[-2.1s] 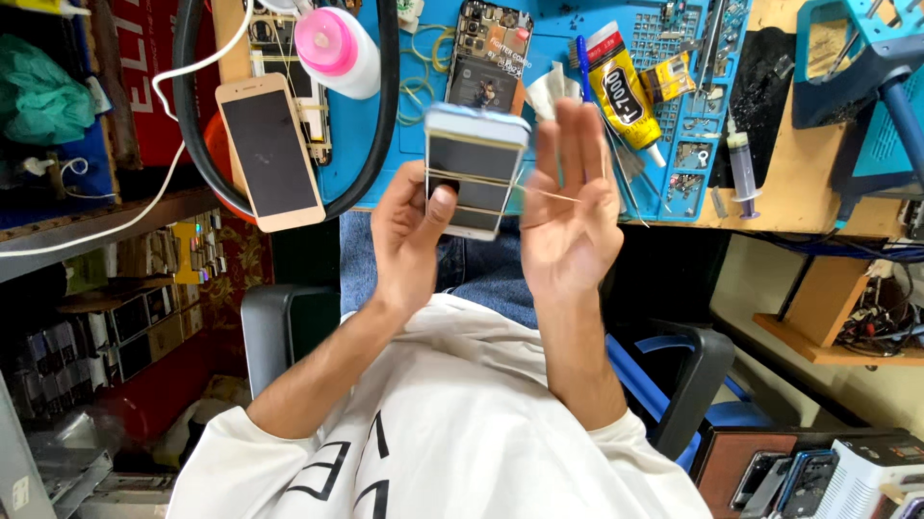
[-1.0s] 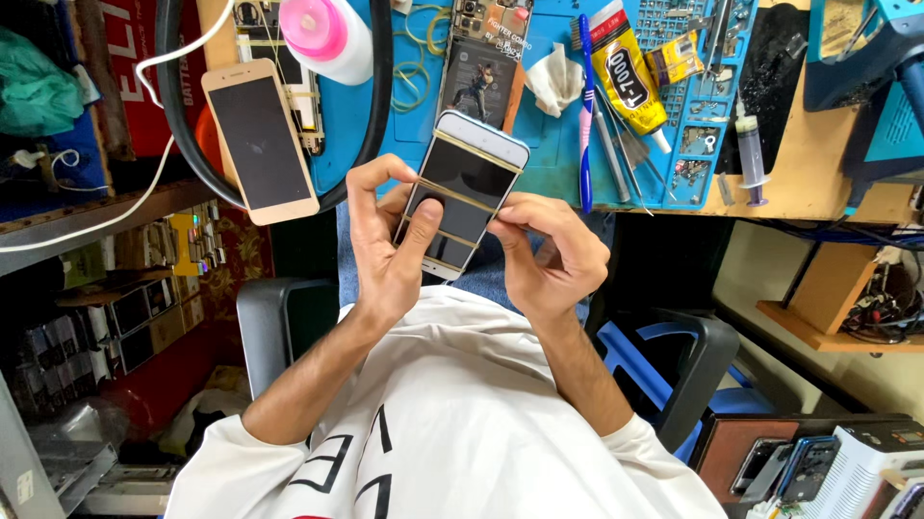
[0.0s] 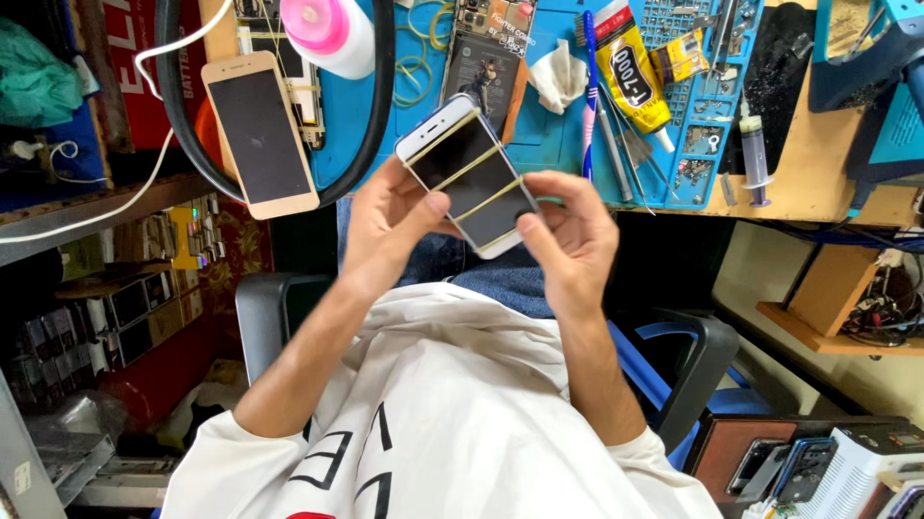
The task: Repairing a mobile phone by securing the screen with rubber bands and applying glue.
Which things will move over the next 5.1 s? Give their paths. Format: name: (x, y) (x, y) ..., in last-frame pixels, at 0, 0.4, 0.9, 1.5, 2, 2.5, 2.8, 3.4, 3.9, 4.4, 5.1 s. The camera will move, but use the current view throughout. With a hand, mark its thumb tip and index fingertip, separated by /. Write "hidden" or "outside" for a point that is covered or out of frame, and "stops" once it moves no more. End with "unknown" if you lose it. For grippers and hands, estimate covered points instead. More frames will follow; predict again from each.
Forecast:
white smartphone: (468, 176) (465, 188) (458, 183) (485, 220) (490, 224) (436, 163) (452, 169) (454, 174) (456, 195) (440, 187) (442, 200)
yellow T-7000 glue tube: (631, 68) (631, 68) (631, 68) (631, 68) (631, 68) (631, 68) (628, 75) (670, 80) (506, 184) (495, 173) (495, 196)
small white glue cap: (664, 140) (664, 140) (664, 140) (664, 140) (664, 140) (664, 140) (663, 140) (703, 157) (531, 205) (526, 190) (565, 135)
yellow rubber band: (465, 169) (465, 179) (457, 168) hidden hidden (461, 172) (472, 186) (471, 196) (476, 226) (462, 206) (459, 234)
left hand: (450, 192)/(449, 149) (458, 190)/(457, 151) (452, 180)/(451, 136) (477, 238)/(492, 196) (478, 235)/(497, 192) (433, 160)/(446, 118) (448, 167)/(457, 123) (449, 174)/(474, 141) (453, 207)/(487, 169) (431, 194)/(462, 149) (438, 211)/(477, 186)
right hand: (520, 212)/(534, 175) (493, 233)/(515, 174) (512, 216)/(521, 175) (508, 204)/(518, 176) (513, 219)/(527, 203) (533, 200)/(524, 193) (637, 122)/(671, 97) (676, 125)/(715, 104) (551, 192)/(527, 215) (529, 179)/(534, 185) (517, 186)/(498, 156)

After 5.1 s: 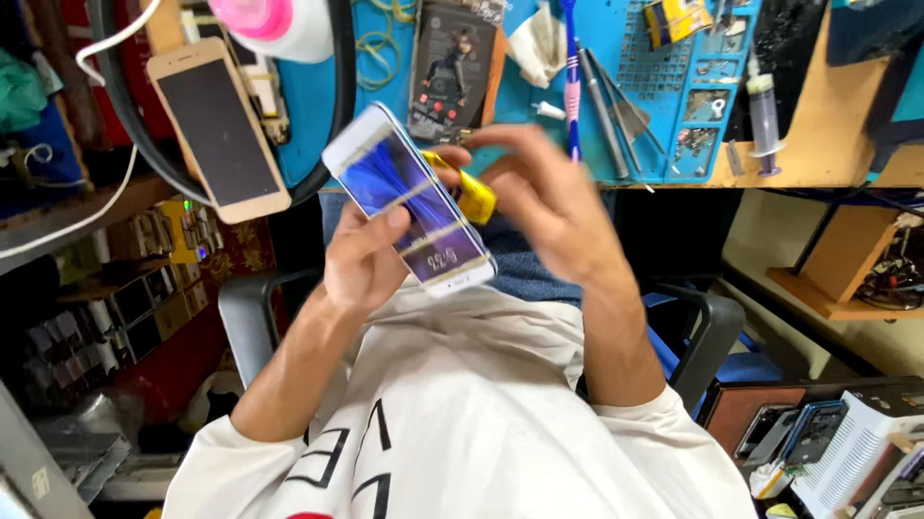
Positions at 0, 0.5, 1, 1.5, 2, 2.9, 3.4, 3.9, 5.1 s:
white smartphone: (410, 199) (416, 133) (420, 109) (436, 95) (427, 93) (430, 97) stops
yellow T-7000 glue tube: (468, 192) (693, 182) (595, 182) (627, 174) (596, 182) (588, 174) stops
yellow rubber band: (432, 235) (435, 155) (442, 137) (449, 126) (437, 116) stops
left hand: (405, 213)/(450, 180) (415, 130)/(423, 81) (419, 110)/(426, 85) (426, 86)/(446, 75) (419, 67)/(434, 60) (422, 68)/(436, 60) (420, 69)/(431, 57) (420, 69)/(432, 60) (419, 67)/(435, 65)
right hand: (492, 178)/(472, 144) (633, 165)/(657, 139) (585, 164)/(589, 137) (608, 162)/(598, 136) (576, 178)/(554, 154) (563, 166)/(535, 151) stops

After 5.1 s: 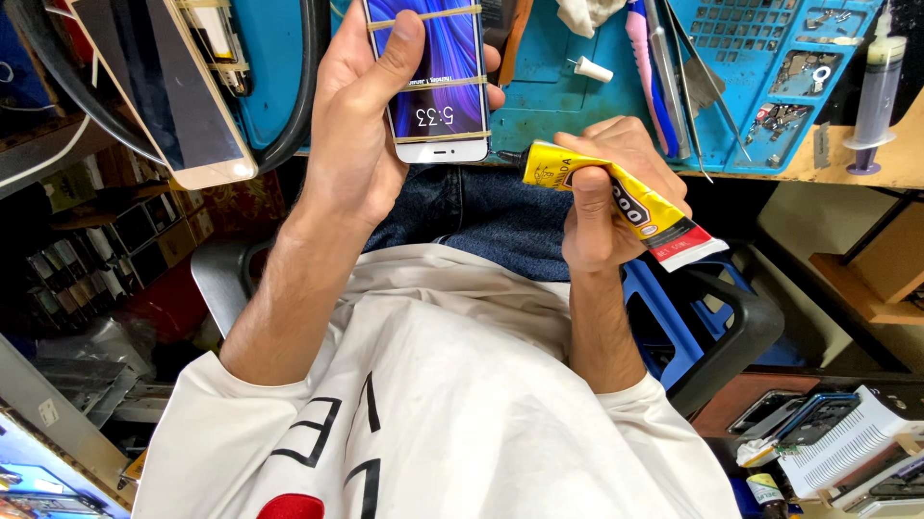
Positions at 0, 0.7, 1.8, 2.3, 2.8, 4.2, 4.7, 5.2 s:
white smartphone: (429, 63) (431, 66) (430, 70) (430, 71) (430, 70) (457, 49) stops
yellow T-7000 glue tube: (621, 198) (621, 196) (620, 198) (620, 190) (618, 200) (658, 189) (648, 182) (645, 181)
yellow rubber band: (440, 82) (442, 80) (443, 81) (443, 81) (442, 80) (470, 35) stops
left hand: (409, 18)/(438, 6) (410, 19)/(435, 10) (411, 21)/(435, 8) (411, 19)/(435, 10) (411, 19)/(435, 10) (435, 61)/outside (430, 64)/outside (427, 63)/outside
right hand: (590, 173)/(562, 142) (590, 172)/(565, 142) (589, 173)/(565, 144) (589, 167)/(564, 134) (587, 175)/(563, 147) (645, 165)/(627, 122) (630, 154)/(612, 116) (624, 154)/(607, 121)

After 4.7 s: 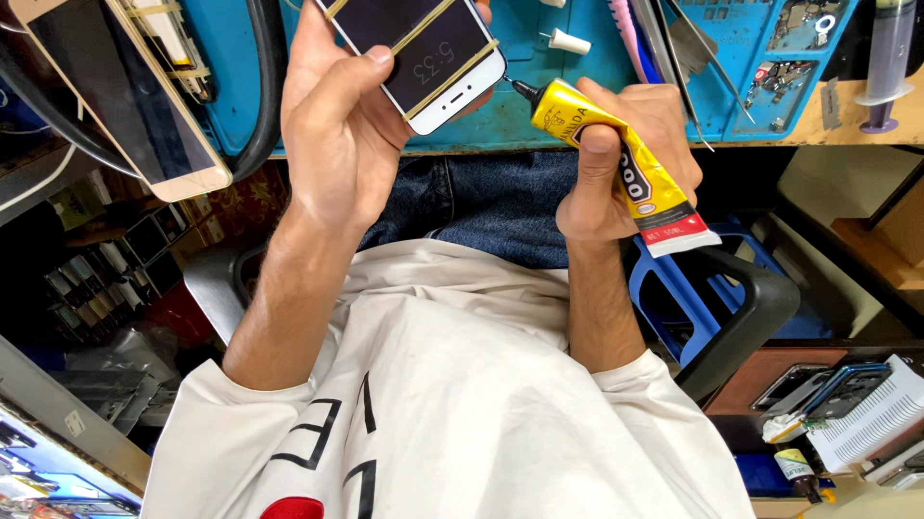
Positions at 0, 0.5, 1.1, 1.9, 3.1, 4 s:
yellow T-7000 glue tube: (627, 163) (622, 162) (619, 163) (611, 164) (599, 167) (596, 168)
right hand: (602, 134)/(585, 93) (595, 135)/(580, 99) (595, 134)/(577, 96) (581, 137)/(567, 95) (566, 141)/(551, 100) (566, 144)/(551, 104)

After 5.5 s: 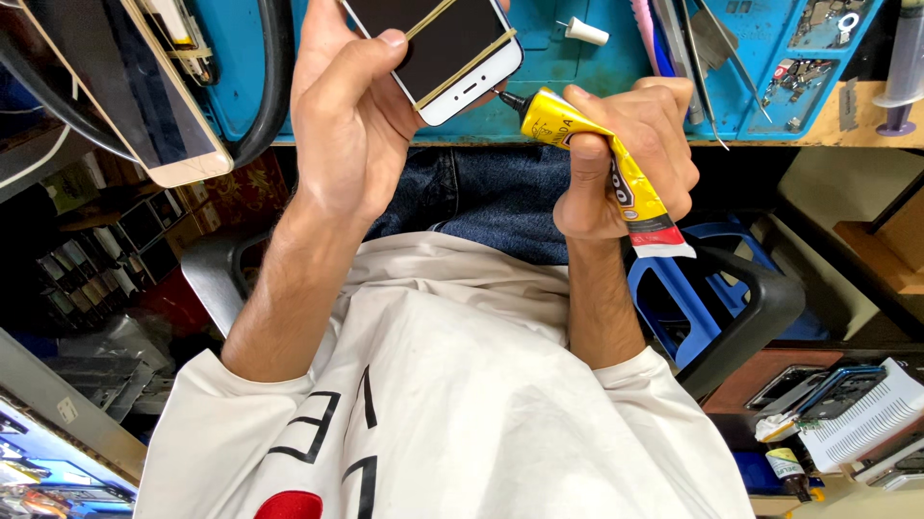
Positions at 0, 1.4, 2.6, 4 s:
yellow T-7000 glue tube: (616, 167) (637, 159) (642, 150) (640, 143)
right hand: (585, 140)/(572, 100) (611, 135)/(598, 92) (619, 125)/(606, 80) (618, 114)/(608, 66)

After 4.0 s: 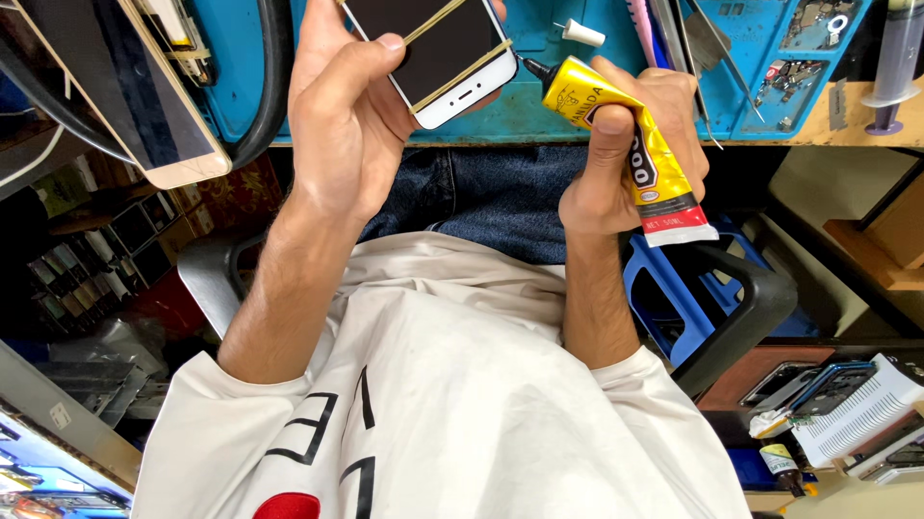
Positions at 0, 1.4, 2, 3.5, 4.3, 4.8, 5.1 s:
white smartphone: (429, 37) (429, 41) (430, 42) (426, 39) (435, 93) (418, 161) (442, 202)
yellow T-7000 glue tube: (635, 144) (630, 159) (629, 160) (758, 155) (904, 106) (720, 117) (537, 60)
yellow rubber band: (432, 20) (431, 23) (430, 23) (441, 37) (441, 103) (423, 169) (442, 208)
left hand: (396, 42)/outside (396, 44)/outside (394, 42)/outside (381, 51)/outside (329, 144)/(406, 30) (405, 187)/(424, 134) (431, 215)/(446, 174)
right hand: (614, 117)/(603, 70) (606, 136)/(590, 97) (604, 135)/(587, 95) (817, 210)/(751, 92) (826, 159)/(866, 96) (724, 138)/(709, 87) (529, 100)/(534, 82)

